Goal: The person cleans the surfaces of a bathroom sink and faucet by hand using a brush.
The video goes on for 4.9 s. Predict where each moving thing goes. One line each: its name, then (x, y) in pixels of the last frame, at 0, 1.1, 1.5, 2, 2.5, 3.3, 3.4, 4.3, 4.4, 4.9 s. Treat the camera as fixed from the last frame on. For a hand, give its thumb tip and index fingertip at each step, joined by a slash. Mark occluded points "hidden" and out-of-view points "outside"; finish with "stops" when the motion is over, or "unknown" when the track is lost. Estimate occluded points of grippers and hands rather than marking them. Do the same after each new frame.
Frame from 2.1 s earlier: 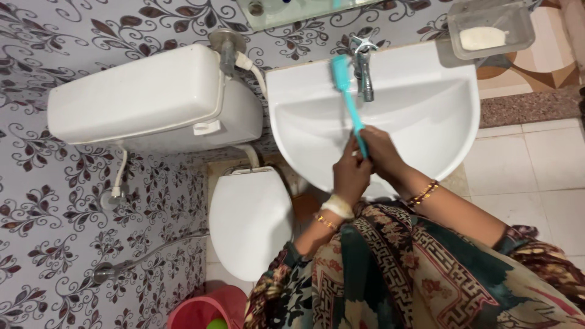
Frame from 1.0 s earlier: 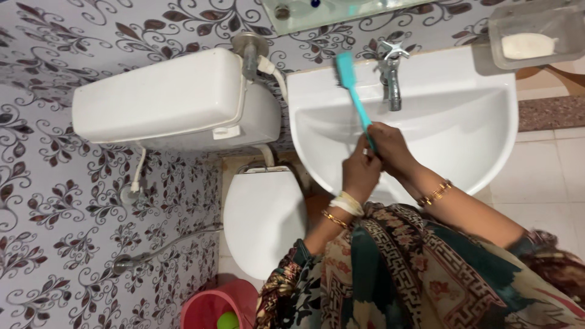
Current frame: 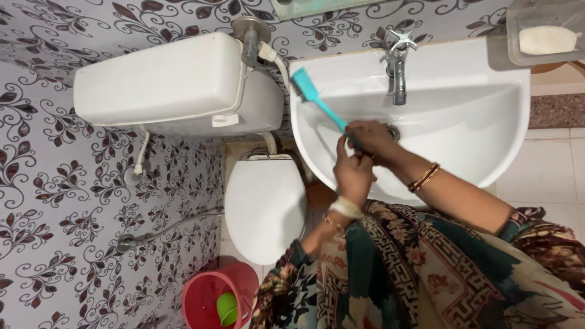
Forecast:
turquoise scrub brush: (324, 108) (375, 113) (329, 122) (316, 105) (312, 104) (333, 96) (363, 96) (314, 109) (315, 129) (387, 107)
left hand: (364, 155)/(344, 133) (383, 180)/(376, 151) (356, 178)/(344, 151) (345, 157)/(339, 133) (342, 153)/(334, 132) (355, 150)/(349, 128) (379, 154)/(381, 136) (347, 156)/(341, 138) (355, 174)/(341, 155) (400, 168)/(399, 139)
right hand: (346, 132)/(348, 143) (382, 146)/(377, 154) (347, 148)/(343, 157) (329, 127)/(328, 137) (327, 124)/(328, 137) (348, 120)/(346, 134) (376, 126)/(372, 139) (335, 130)/(336, 143) (333, 143)/(336, 157) (394, 136)/(389, 149)

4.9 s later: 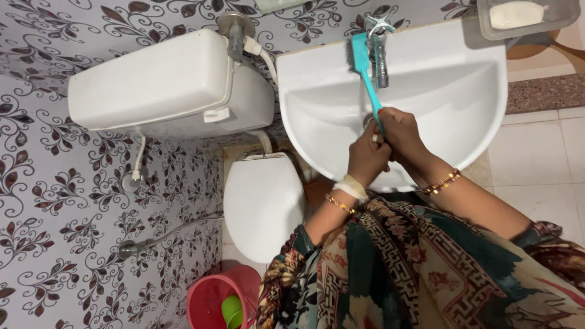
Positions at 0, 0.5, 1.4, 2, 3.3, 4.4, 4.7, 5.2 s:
turquoise scrub brush: (369, 86) (373, 83) (370, 84) (439, 89) (498, 59) (427, 83) (459, 79) (469, 72)
left hand: (387, 145)/(384, 118) (383, 143)/(383, 118) (391, 151)/(379, 122) (448, 160)/(443, 129) (494, 138)/(500, 114) (445, 150)/(435, 126) (466, 143)/(452, 117) (459, 134)/(454, 108)
right hand: (379, 114)/(374, 128) (379, 108)/(373, 118) (384, 115)/(380, 126) (447, 118)/(434, 124) (501, 98)/(492, 107) (439, 109)/(429, 121) (465, 110)/(452, 112) (460, 103)/(451, 108)

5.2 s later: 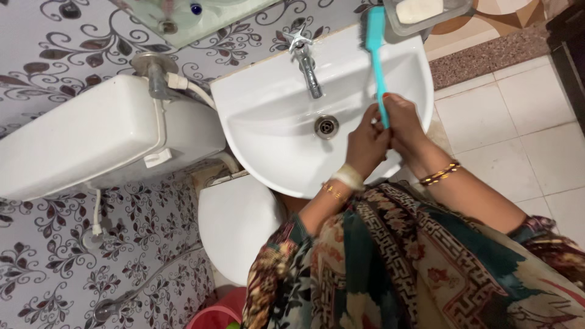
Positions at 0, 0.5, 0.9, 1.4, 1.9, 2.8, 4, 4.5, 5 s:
turquoise scrub brush: (378, 69) (347, 80) (349, 80) (372, 74) (368, 93) (369, 69) (440, 111) (379, 94) (363, 83)
left hand: (382, 128)/(374, 104) (368, 142)/(353, 116) (369, 143)/(357, 121) (379, 133)/(366, 114) (377, 117)/(365, 104) (379, 92)/(373, 80) (446, 129)/(435, 122) (388, 117)/(379, 108) (371, 102)/(365, 96)
right hand: (379, 98)/(373, 104) (363, 105)/(356, 113) (365, 100)/(358, 109) (384, 97)/(376, 107) (382, 114)/(369, 122) (386, 96)/(375, 103) (452, 136)/(439, 147) (400, 116)/(387, 131) (383, 106)/(375, 119)

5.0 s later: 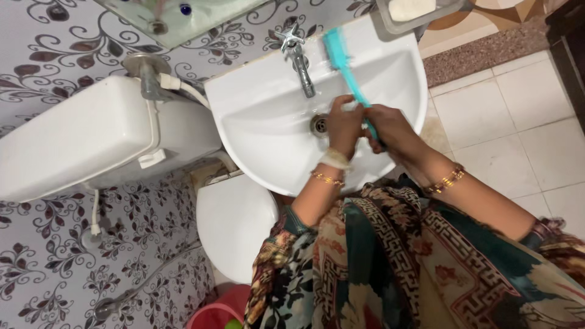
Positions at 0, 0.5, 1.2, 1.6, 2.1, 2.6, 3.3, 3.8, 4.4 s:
turquoise scrub brush: (352, 84) (353, 76) (337, 75) (383, 66) (384, 69) (376, 86) (277, 111) (254, 114) (243, 116)
left hand: (361, 103)/(355, 97) (363, 92)/(359, 89) (350, 95)/(346, 95) (388, 84)/(380, 84) (387, 88)/(380, 90) (379, 105)/(372, 108) (297, 132)/(293, 128) (265, 127)/(266, 129) (259, 126)/(257, 125)
right hand: (372, 107)/(365, 119) (371, 94)/(364, 107) (360, 92)/(356, 107) (399, 89)/(389, 100) (395, 92)/(384, 104) (386, 111)/(375, 119) (307, 134)/(299, 135) (276, 134)/(272, 137) (265, 134)/(261, 138)

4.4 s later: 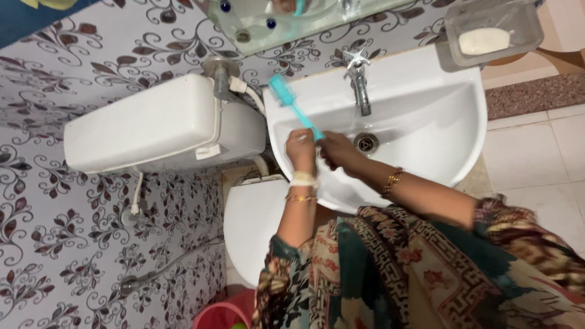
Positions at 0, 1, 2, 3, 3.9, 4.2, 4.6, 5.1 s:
turquoise scrub brush: (303, 119) (296, 140) (364, 122) (316, 111) (307, 112) (305, 164) (296, 134) (347, 107)
left hand: (316, 131)/(314, 129) (310, 148)/(311, 153) (371, 140)/(366, 141) (328, 123)/(325, 128) (320, 122)/(317, 129) (321, 165)/(319, 169) (313, 141)/(313, 145) (359, 118)/(355, 123)
right hand: (323, 139)/(317, 142) (317, 152)/(314, 158) (382, 155)/(373, 150) (338, 134)/(333, 142) (331, 132)/(323, 136) (335, 170)/(331, 177) (324, 146)/(323, 155) (368, 130)/(362, 138)

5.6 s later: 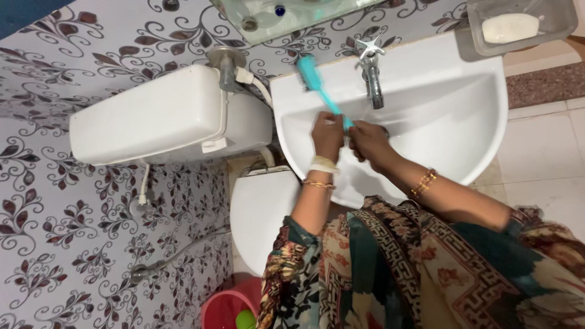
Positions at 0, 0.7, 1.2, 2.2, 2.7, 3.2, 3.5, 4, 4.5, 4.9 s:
turquoise scrub brush: (328, 101) (365, 105) (366, 104) (420, 102) (423, 103) (484, 89) (422, 83) (430, 86) (486, 77) (526, 104)
left hand: (342, 114)/(339, 118) (369, 127)/(371, 128) (370, 124)/(372, 125) (434, 123)/(421, 123) (441, 119)/(431, 123) (477, 120)/(478, 121) (434, 101)/(438, 105) (452, 107)/(444, 111) (501, 104)/(495, 111) (537, 130)/(524, 130)
right hand: (350, 127)/(344, 136) (374, 140)/(368, 135) (378, 137)/(374, 130) (441, 129)/(430, 138) (450, 127)/(445, 142) (492, 129)/(480, 134) (439, 114)/(443, 104) (449, 121)/(447, 110) (497, 121)/(496, 111) (528, 148)/(524, 139)

